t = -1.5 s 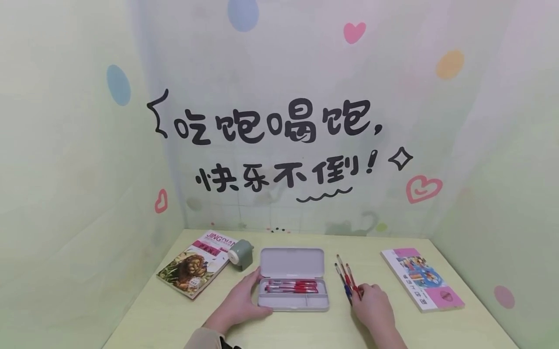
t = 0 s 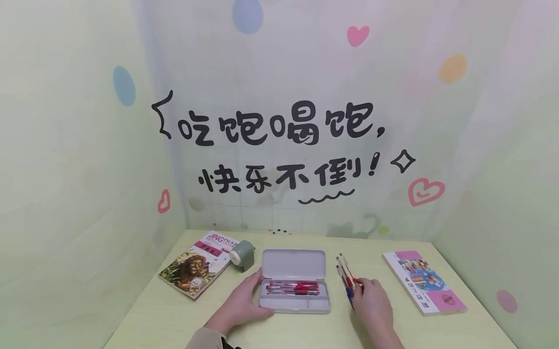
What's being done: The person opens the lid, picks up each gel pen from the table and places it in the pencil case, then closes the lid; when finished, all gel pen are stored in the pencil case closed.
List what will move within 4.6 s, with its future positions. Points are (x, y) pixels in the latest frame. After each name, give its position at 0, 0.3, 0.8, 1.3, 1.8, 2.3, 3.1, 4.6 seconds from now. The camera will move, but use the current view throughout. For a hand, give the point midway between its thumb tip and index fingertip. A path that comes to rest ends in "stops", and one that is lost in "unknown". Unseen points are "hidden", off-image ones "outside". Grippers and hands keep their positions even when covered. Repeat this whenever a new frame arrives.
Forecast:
red gel pen: (350, 278) (330, 272) (302, 278) (294, 284) stops
right hand: (359, 285) (341, 281) (315, 285) (305, 287) (304, 286) (300, 284) (326, 278) (357, 290)

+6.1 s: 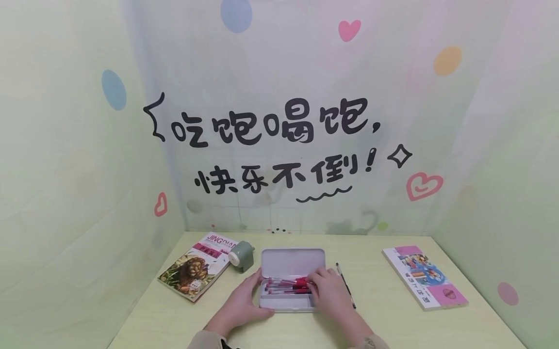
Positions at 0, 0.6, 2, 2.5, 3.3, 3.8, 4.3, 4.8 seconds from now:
blue gel pen: (346, 285) (346, 285) (346, 285) (345, 286) (342, 271) (310, 273) (290, 282) (287, 281)
right hand: (310, 286) (306, 288) (349, 287) (350, 294) (350, 280) (321, 279) (300, 286) (294, 286)

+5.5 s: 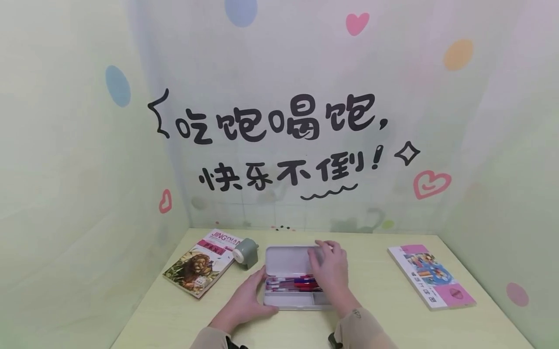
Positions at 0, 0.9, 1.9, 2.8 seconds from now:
pale lilac pencil case with hinged lid: (299, 278) (298, 281) (297, 290) (297, 292)
right hand: (313, 248) (320, 253) (321, 300) (322, 309)

